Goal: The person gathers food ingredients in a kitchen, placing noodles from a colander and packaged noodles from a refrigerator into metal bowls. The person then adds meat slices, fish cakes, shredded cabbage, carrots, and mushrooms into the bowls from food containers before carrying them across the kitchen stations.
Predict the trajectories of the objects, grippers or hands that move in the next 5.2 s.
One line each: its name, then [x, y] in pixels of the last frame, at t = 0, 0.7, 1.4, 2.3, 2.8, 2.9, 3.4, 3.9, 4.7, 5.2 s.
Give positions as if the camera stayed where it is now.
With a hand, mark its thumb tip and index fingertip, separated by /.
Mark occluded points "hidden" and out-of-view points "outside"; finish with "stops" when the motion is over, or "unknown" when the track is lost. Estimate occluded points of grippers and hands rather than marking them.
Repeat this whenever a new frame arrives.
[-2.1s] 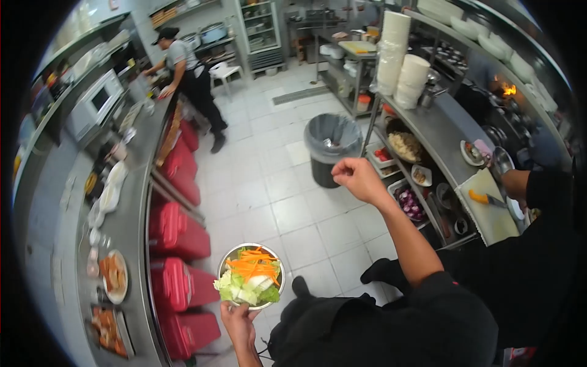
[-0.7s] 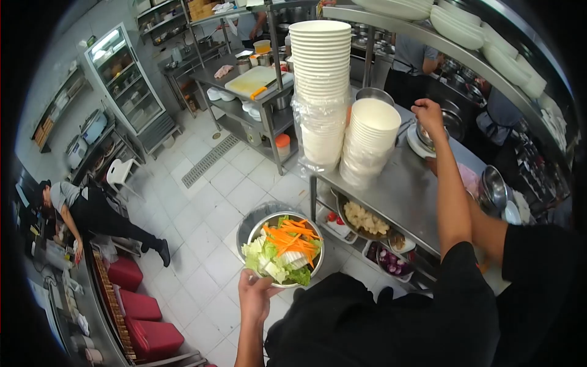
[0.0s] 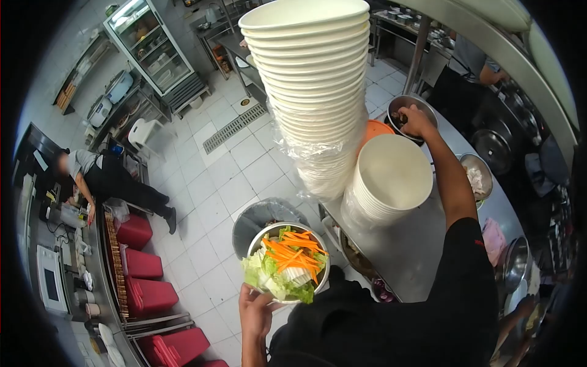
metal bowl of cabbage and carrots: [288, 262] [295, 261] [274, 276] [283, 277] [311, 275] [322, 278] [341, 306] [364, 338] [408, 365] outside
handful of dark mushrooms: [402, 119] [367, 165] [287, 256] [308, 263] [339, 262] [352, 264] [375, 317] [388, 358] outside outside
white paper bowl: [394, 172] [394, 172] [394, 172] [394, 172] [394, 172] [394, 172] [394, 172] [403, 173] [423, 143] [440, 165]
left hand: [270, 294]/[262, 278] [275, 288]/[269, 278] [257, 291]/[250, 283] [258, 298]/[257, 281] [279, 296]/[279, 277] [284, 295]/[286, 275] [298, 304]/[304, 291] [380, 159]/[371, 150] [395, 110]/[385, 116] [402, 145]/[396, 152]
right hand: [405, 130]/[401, 112] [422, 103]/[422, 100] [290, 261]/[281, 242] [450, 129]/[450, 119] [465, 171]/[461, 167] [445, 224]/[439, 216] [388, 323]/[392, 313] outside/[394, 362] outside outside

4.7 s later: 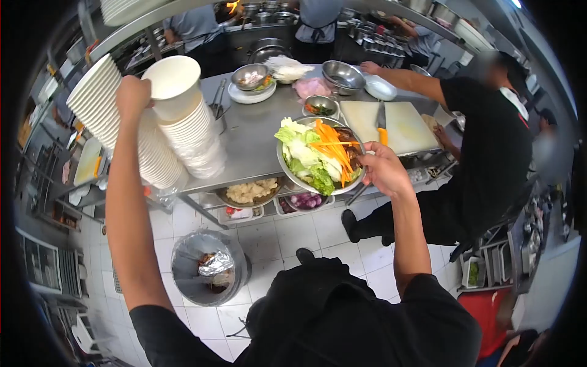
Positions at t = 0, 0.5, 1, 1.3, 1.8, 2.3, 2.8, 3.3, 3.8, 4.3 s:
metal bowl of cabbage and carrots: [322, 155] [337, 131] [327, 130] [329, 106] [354, 54] [360, 56] [380, 66] [382, 87] hidden hidden
handful of dark mushrooms: [349, 147] [363, 122] [351, 121] [351, 101] [369, 56] [371, 61] [389, 71] [389, 91] hidden hidden
white paper bowl: [173, 84] [181, 78] [170, 90] [178, 105] stops
left hand: [143, 83]/[144, 92] [147, 84]/[151, 91] [142, 95]/[146, 104] [158, 108]/[146, 115] [198, 257]/[197, 260] [275, 304]/[278, 311] [280, 299]/[285, 305] [280, 306]/[284, 311] [280, 308]/[282, 315] [298, 335]/[299, 338]
right hand: [360, 156]/[360, 150] [373, 137]/[372, 131] [363, 134]/[363, 128] [363, 113]/[362, 109] [374, 63]/[372, 63] [375, 65]/[371, 67] [391, 72]/[389, 73] [390, 90]/[390, 90] [379, 79]/[377, 79] [384, 97]/[382, 96]

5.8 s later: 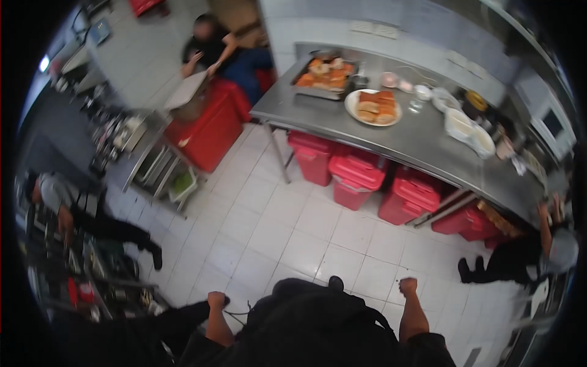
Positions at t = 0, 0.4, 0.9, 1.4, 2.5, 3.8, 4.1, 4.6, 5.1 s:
left hand: [223, 292]/[224, 295] [222, 310]/[220, 311] [180, 245]/[181, 248] [149, 211]/[151, 215] [88, 178]/[88, 179] [75, 189]/[74, 188] [73, 188]/[73, 189] [73, 196]/[73, 200] unknown
right hand: [399, 284]/[399, 286] [343, 229]/[343, 228] [315, 237]/[316, 240] [266, 182]/[270, 182] [141, 158]/[140, 158] [102, 173]/[102, 172] [91, 172]/[91, 172] [81, 179]/[81, 179] unknown

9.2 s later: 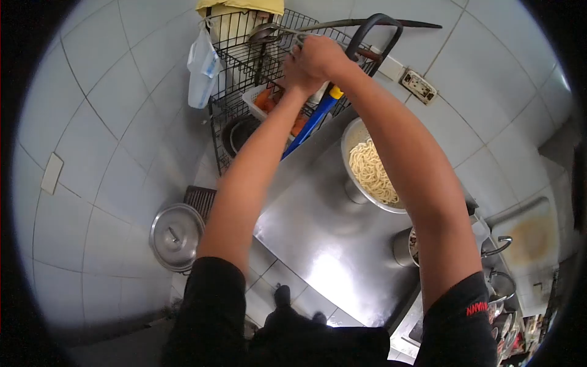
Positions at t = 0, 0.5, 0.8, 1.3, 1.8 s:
empty steel pot: [316, 60] [298, 41] [351, 123] [415, 296] [451, 305]
left hand: [328, 76]/[304, 45] [314, 61]/[288, 42] [309, 71]/[303, 51] [397, 193]/[391, 170] [450, 317]/[450, 312]
right hand: [297, 60]/[308, 55] [295, 54]/[304, 49] [275, 30]/[281, 23] [385, 313]/[386, 304] [461, 305]/[463, 300]

